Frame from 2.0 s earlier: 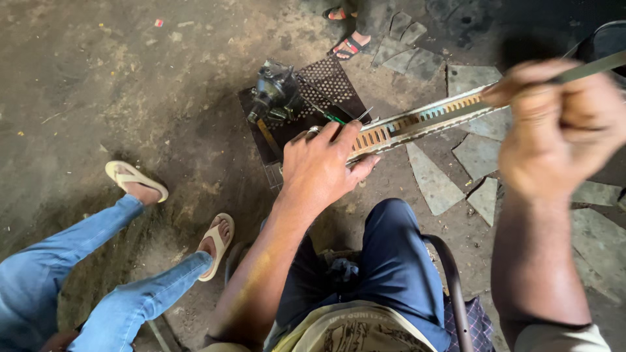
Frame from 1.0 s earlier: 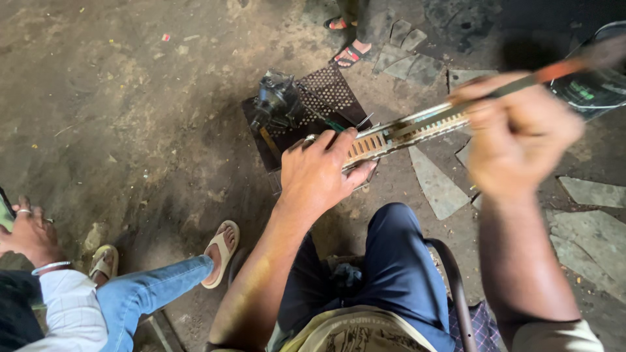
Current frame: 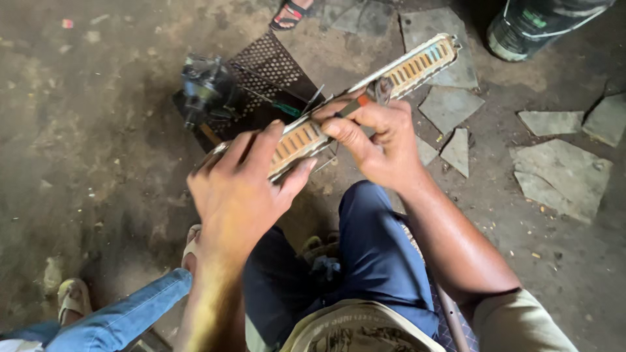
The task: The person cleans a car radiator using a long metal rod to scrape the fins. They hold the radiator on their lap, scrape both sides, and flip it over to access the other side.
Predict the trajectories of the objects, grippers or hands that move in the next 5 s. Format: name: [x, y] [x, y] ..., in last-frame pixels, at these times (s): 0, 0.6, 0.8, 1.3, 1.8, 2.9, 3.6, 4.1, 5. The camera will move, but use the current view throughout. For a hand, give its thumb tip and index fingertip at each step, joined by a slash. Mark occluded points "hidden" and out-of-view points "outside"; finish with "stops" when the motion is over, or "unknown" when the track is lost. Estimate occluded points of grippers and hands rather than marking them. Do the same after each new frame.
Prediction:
car radiator: [333, 117] [334, 118] [334, 122] [330, 121] [328, 130] [325, 134] [326, 130] stops
long flat metal rod with orange end: [352, 106] [345, 111] [345, 111] [345, 111] [388, 86] [348, 114] [450, 76] [450, 62] [441, 69]
right hand: [327, 124]/[323, 116] [337, 160]/[350, 141] [325, 251]/[353, 232] [351, 161]/[357, 145] [353, 106]/[355, 98] [318, 139]/[314, 127] [502, 49]/[487, 16] [325, 137]/[319, 124] [363, 116]/[362, 103]

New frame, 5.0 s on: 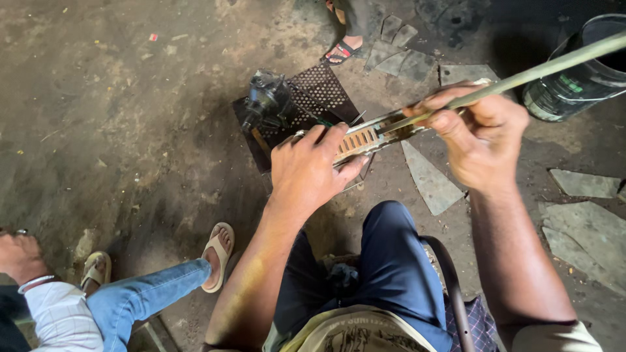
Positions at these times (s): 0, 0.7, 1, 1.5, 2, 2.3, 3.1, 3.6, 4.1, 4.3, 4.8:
long flat metal rod with orange end: [504, 86] [511, 100] [511, 96] [508, 94] [510, 96] [504, 89] [508, 89] [505, 70] [433, 108] [425, 109] [413, 114]
right hand: [431, 116]/[430, 107] [528, 93]/[523, 90] [530, 81]/[525, 81] [527, 81]/[524, 79] [511, 83]/[506, 76] [487, 86]/[482, 79] [472, 102]/[463, 86] [386, 134]/[392, 114] [385, 132]/[386, 121] [383, 135]/[385, 121] [397, 127]/[394, 119]

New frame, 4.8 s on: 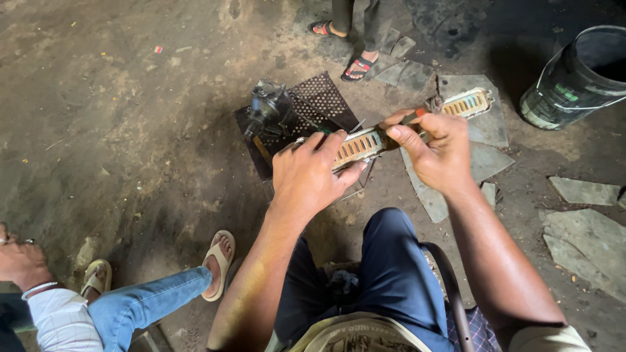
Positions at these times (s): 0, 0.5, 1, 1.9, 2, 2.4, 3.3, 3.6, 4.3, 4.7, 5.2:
car radiator: [386, 137] [385, 137] [386, 138] [387, 139] [386, 139] [392, 122] [396, 137] stops
long flat metal rod with orange end: [409, 118] [409, 119] [486, 88] [420, 113] [445, 97] [446, 86] [497, 100] [424, 125] [504, 101] [422, 126] [507, 100]
left hand: [362, 166]/[343, 135] [362, 165]/[341, 134] [361, 166]/[341, 136] [360, 166]/[341, 135] [362, 165]/[342, 133] [369, 154]/[350, 121] [370, 168]/[349, 133] stops
right hand: [393, 131]/[391, 124] [409, 127]/[413, 99] [466, 96]/[465, 88] [401, 117]/[395, 116] [422, 101]/[413, 101] [420, 97]/[415, 99] [491, 107]/[465, 106] [402, 127]/[396, 131] [507, 107]/[482, 103] [398, 129]/[395, 134] [509, 97]/[484, 89]

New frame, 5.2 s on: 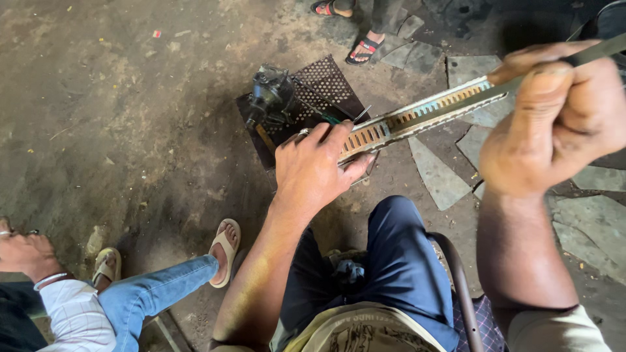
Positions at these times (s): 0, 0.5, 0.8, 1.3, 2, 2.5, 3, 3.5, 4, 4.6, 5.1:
long flat metal rod with orange end: [518, 84] [439, 91] [425, 109] [522, 81] [424, 101] [514, 73] [423, 105] [503, 80] [427, 104] [459, 99] [440, 96]
right hand: [521, 80]/[493, 72] [421, 95]/[414, 100] [400, 114]/[397, 115] [524, 72]/[498, 73] [402, 106]/[409, 125] [502, 84]/[480, 88] [396, 115]/[394, 114] [464, 91]/[447, 105] [401, 107]/[401, 120] [430, 106]/[423, 119] [408, 101]/[411, 120]

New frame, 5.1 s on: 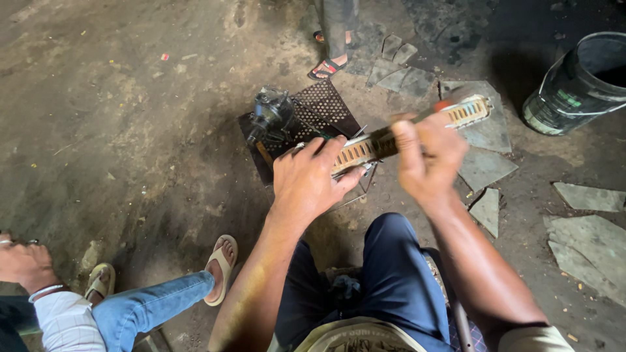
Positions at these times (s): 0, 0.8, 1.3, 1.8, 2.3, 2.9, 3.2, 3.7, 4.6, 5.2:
long flat metal rod with orange end: [428, 112] [409, 125] [455, 101] [410, 127] [502, 84] [428, 120] [486, 102] [426, 119] [411, 130] [497, 103]
right hand: [399, 117]/[403, 134] [385, 134]/[385, 130] [425, 108]/[417, 106] [385, 133]/[386, 136] [463, 97]/[448, 104] [397, 125]/[399, 135] [447, 112]/[438, 112] [396, 127]/[395, 132] [386, 136]/[386, 139] [502, 92]/[481, 106]

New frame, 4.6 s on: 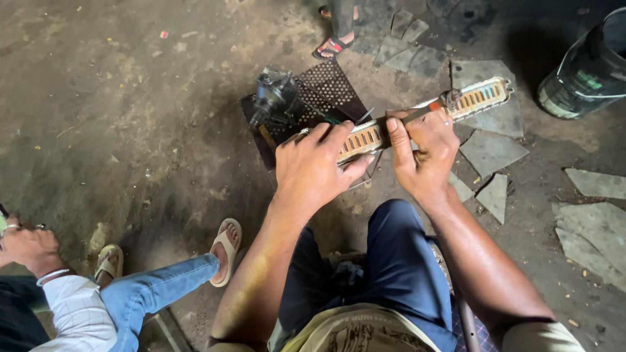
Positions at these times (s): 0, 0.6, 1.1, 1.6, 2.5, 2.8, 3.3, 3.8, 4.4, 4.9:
long flat metal rod with orange end: [421, 113] [519, 82] [421, 116] [532, 80] [531, 63] [530, 70] [418, 112] [528, 71] [524, 66] [522, 82]
right hand: [393, 120]/[393, 123] [526, 69]/[500, 86] [394, 120]/[396, 123] [515, 63]/[502, 91] [494, 76]/[497, 115] [512, 74]/[532, 122] [390, 117]/[395, 128] [550, 53]/[525, 74] [407, 121]/[406, 112] [390, 134]/[388, 118]

